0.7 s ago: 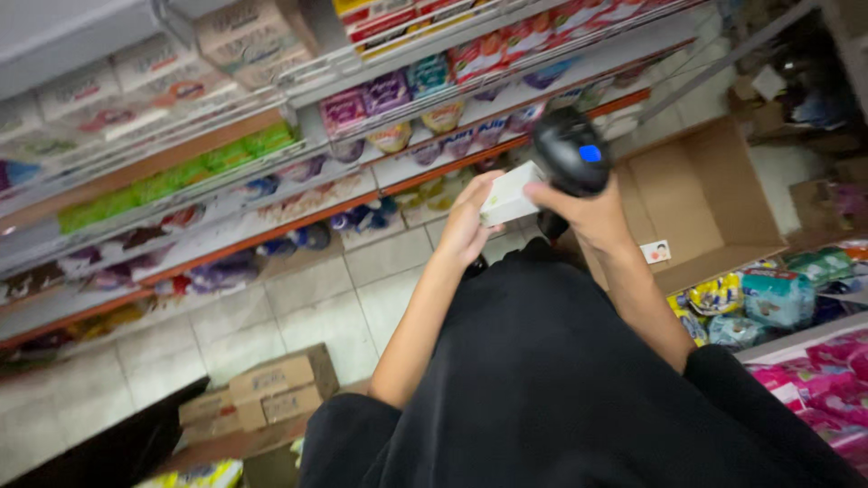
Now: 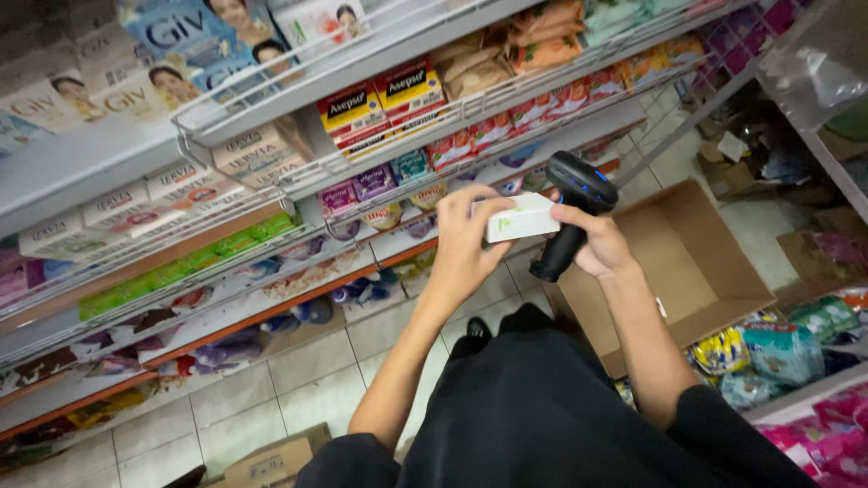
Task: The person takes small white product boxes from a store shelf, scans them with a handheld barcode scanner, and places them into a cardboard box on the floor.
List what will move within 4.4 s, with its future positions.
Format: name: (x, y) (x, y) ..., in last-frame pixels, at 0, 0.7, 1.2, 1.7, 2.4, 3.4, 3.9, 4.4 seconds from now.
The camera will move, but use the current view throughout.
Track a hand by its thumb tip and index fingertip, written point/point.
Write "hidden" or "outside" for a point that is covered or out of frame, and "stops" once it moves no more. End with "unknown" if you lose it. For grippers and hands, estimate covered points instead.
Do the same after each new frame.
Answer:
black handheld barcode scanner: (576, 199) (721, 70) (750, 11) outside outside (718, 85) (674, 291) (684, 283)
small white soap box: (521, 218) outside outside outside outside outside hidden hidden
left hand: (510, 241)/(509, 202) outside outside outside outside outside (673, 250)/(682, 243) (656, 285)/(667, 279)
right hand: (556, 211)/(554, 193) (691, 82)/(693, 66) (710, 35)/(719, 7) outside (682, 18)/outside (686, 98)/(695, 79) (653, 299)/(655, 299) (675, 292)/(685, 287)

